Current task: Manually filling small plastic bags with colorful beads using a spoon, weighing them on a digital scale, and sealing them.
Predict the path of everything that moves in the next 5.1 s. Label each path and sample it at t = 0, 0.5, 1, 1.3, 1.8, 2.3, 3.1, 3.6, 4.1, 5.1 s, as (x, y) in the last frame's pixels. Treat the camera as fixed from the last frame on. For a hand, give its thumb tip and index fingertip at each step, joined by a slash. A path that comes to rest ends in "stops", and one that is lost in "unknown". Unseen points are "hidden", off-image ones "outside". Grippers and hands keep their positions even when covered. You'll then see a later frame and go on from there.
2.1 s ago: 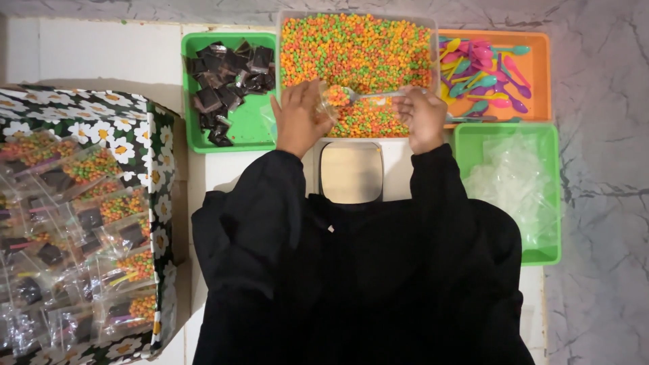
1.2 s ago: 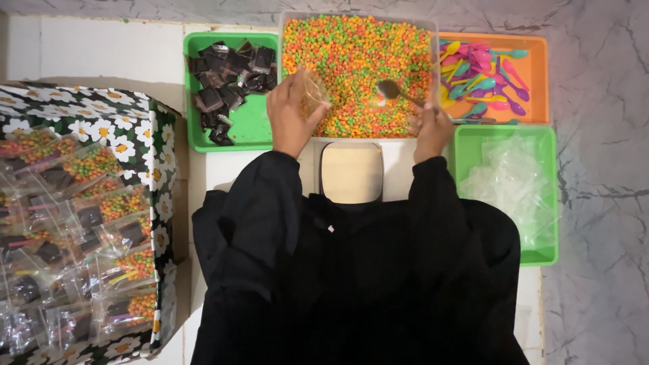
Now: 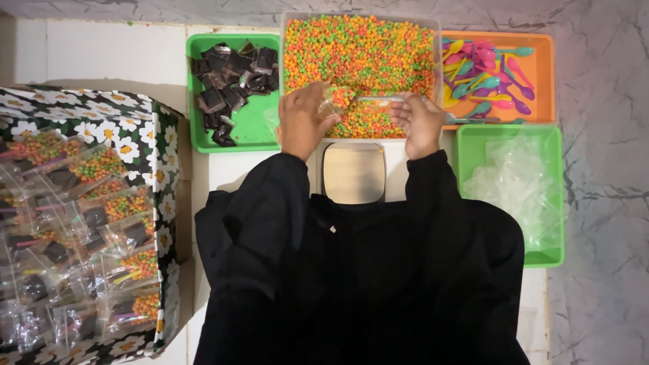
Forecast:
metal spoon: (375, 98) (364, 91) (365, 77) (401, 97) (377, 112) (383, 96) (393, 79) (384, 117) (386, 94) (394, 123)
small clear zip bag of beads: (327, 104) (326, 100) (317, 94) (293, 86) (314, 91) (324, 103) (313, 88) (315, 88) (322, 98) (313, 137)
left hand: (343, 122)/(323, 82) (340, 116)/(317, 77) (333, 103)/(300, 65) (301, 87)/(279, 63) (328, 102)/(302, 70) (340, 120)/(321, 87) (329, 102)/(299, 66) (331, 102)/(300, 65) (340, 114)/(315, 79) (297, 138)/(305, 97)
right hand: (408, 95)/(403, 93) (399, 85)/(392, 85) (401, 82)/(397, 75) (420, 109)/(419, 100) (407, 119)/(404, 117) (421, 96)/(417, 96) (431, 85)/(424, 82) (410, 125)/(406, 120) (428, 101)/(424, 99) (410, 134)/(425, 127)

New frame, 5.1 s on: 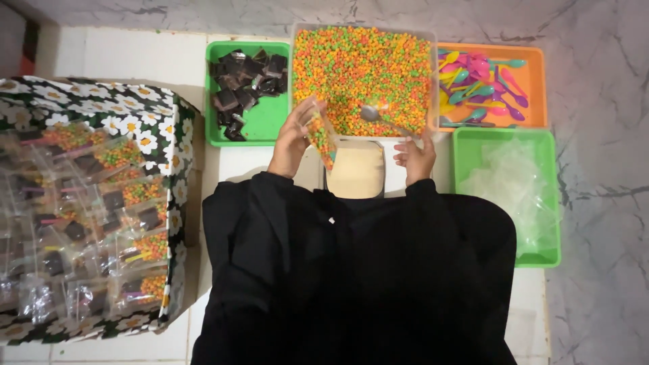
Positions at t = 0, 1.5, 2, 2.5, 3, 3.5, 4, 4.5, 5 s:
small clear zip bag of beads: (319, 134) (374, 135) (382, 141) (374, 194) (371, 153) (361, 148) stops
left hand: (305, 130)/(313, 97) (262, 141)/(249, 134) (333, 162)/(329, 140) (357, 167)/(358, 161) (338, 196)/(327, 176) (338, 204)/(328, 201) (334, 197)/(323, 199) (332, 188)/(327, 183) (277, 160)/(268, 149)
right hand: (411, 137)/(425, 132) (373, 145)/(377, 140) (373, 160)/(379, 146) (386, 165)/(390, 148) (399, 136)/(401, 135) (388, 143)/(402, 143) (383, 175)/(392, 170) (376, 187)/(384, 183) (381, 156)/(392, 158)

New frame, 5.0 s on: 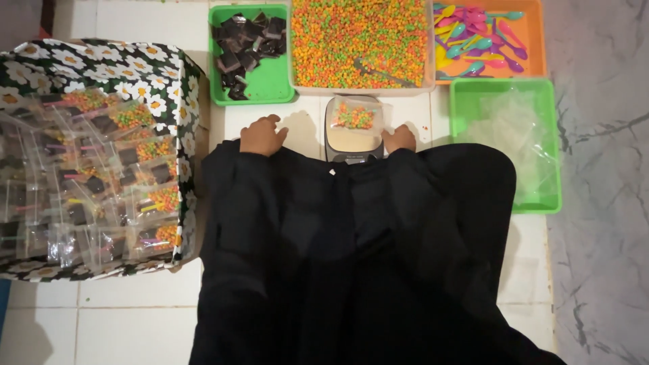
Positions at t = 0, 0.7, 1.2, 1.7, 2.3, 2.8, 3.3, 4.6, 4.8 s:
metal spoon: (381, 74) (381, 74) (381, 74) (381, 88) (380, 79) (384, 66) (363, 64) (384, 72) (384, 72)
small clear zip bag of beads: (356, 117) (347, 110) (328, 85) (318, 82) (320, 81) (323, 84) (328, 81) (349, 127) (356, 129)
left hand: (284, 129)/(276, 121) (328, 132)/(314, 87) (333, 109)/(315, 63) (334, 98)/(310, 59) (333, 93)/(313, 66) (336, 97)/(316, 68) (338, 101)/(316, 64) (360, 148)/(340, 97) (345, 149)/(325, 114)
right hand: (385, 130)/(396, 132) (363, 111)/(369, 108) (398, 93)/(402, 89) (403, 105)/(401, 100) (402, 84)/(405, 86) (416, 68)/(416, 70) (390, 55)/(392, 60) (356, 120)/(359, 118) (380, 123)/(383, 121)

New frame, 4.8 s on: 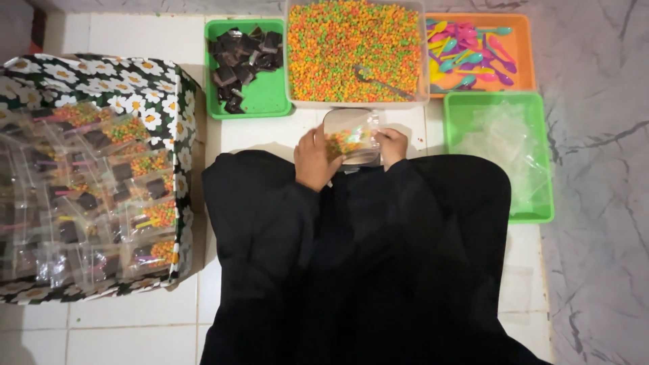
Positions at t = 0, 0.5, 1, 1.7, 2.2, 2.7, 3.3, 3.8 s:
small clear zip bag of beads: (352, 139) (350, 132) (350, 132) (341, 126) (291, 104) (234, 92) stops
left hand: (343, 160)/(322, 125) (341, 190)/(330, 187) (337, 182)/(324, 181) (276, 128)/(266, 117) (273, 133)/(238, 93) (252, 110)/(216, 93) (250, 96)/(211, 81) (251, 96)/(212, 81)
right hand: (375, 132)/(379, 130) (378, 132)/(377, 137) (377, 143)/(382, 147) (366, 135)/(368, 129) (317, 111)/(311, 104) (276, 90)/(272, 82) (274, 85)/(271, 82) (271, 86)/(265, 81)

